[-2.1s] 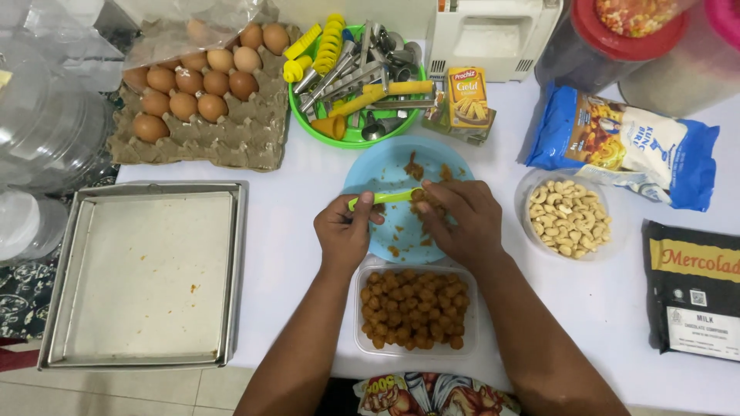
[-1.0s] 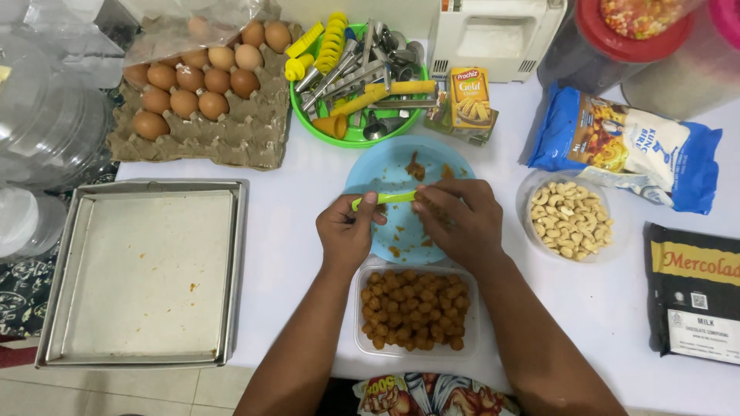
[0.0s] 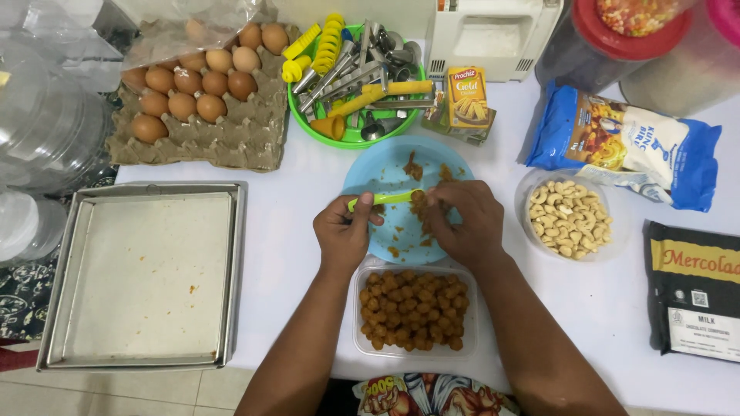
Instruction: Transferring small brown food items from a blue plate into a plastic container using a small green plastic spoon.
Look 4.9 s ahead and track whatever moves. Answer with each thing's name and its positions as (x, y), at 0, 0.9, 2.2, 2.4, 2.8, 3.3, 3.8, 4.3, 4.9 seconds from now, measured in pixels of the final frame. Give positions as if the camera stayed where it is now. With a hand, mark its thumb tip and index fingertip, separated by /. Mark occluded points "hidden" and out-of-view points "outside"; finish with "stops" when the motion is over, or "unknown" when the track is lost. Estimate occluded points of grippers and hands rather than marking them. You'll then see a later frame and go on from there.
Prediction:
small brown ball of paste: (417, 198) (415, 196) (435, 238) (440, 281) (429, 303) hidden hidden hidden hidden
right hand: (431, 197)/(436, 195) (441, 191)/(435, 180) (439, 252)/(441, 235) (445, 291)/(440, 267) (439, 321)/(430, 293) (430, 329)/(421, 297) (428, 350)/(421, 332) (430, 349)/(426, 330) (436, 333)/(433, 305)

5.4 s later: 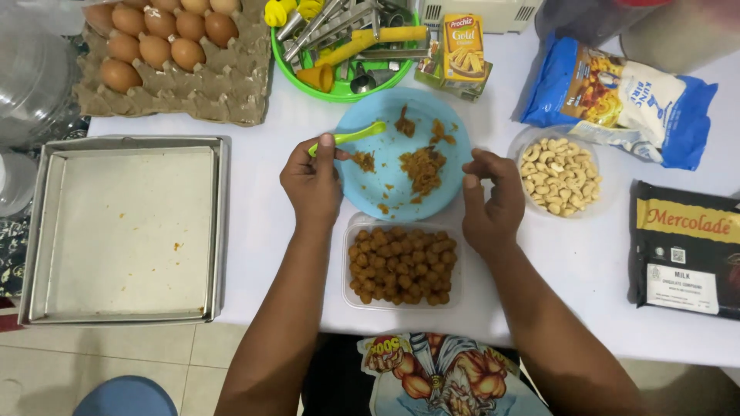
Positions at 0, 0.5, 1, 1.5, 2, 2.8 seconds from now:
small green plastic spoon: (349, 138) (341, 128) (399, 155) (397, 165) (404, 162) (407, 151)
left hand: (326, 137)/(336, 142) (346, 135)/(331, 131) (406, 160)/(405, 147) (413, 170)/(402, 163) (404, 171)/(412, 156) (395, 167)/(398, 150)

